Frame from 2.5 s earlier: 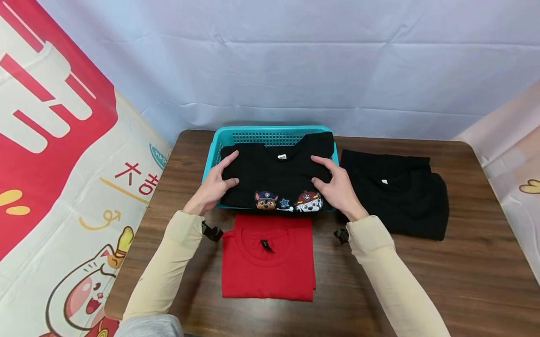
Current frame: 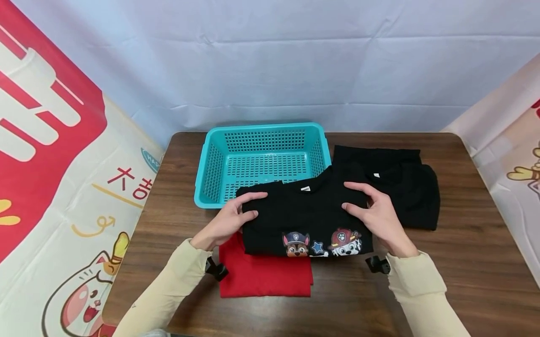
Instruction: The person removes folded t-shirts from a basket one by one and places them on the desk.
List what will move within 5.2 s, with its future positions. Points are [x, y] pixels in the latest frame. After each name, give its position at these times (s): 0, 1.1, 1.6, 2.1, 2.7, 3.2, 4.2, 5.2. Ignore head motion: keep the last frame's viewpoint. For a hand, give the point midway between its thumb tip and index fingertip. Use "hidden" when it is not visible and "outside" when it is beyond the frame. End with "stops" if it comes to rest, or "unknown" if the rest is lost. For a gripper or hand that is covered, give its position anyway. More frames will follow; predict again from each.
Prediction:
black t-shirt with cartoon dog print: [305, 214] [317, 223] [332, 231] [352, 240] [374, 250] [389, 262] [398, 278] [399, 279]
left hand: [269, 203] [279, 212] [289, 214] [309, 232] [334, 250] [350, 262] [356, 268] [352, 265]
right hand: [350, 193] [361, 212] [380, 214] [400, 227] [423, 240] [436, 250] [443, 260] [444, 262]

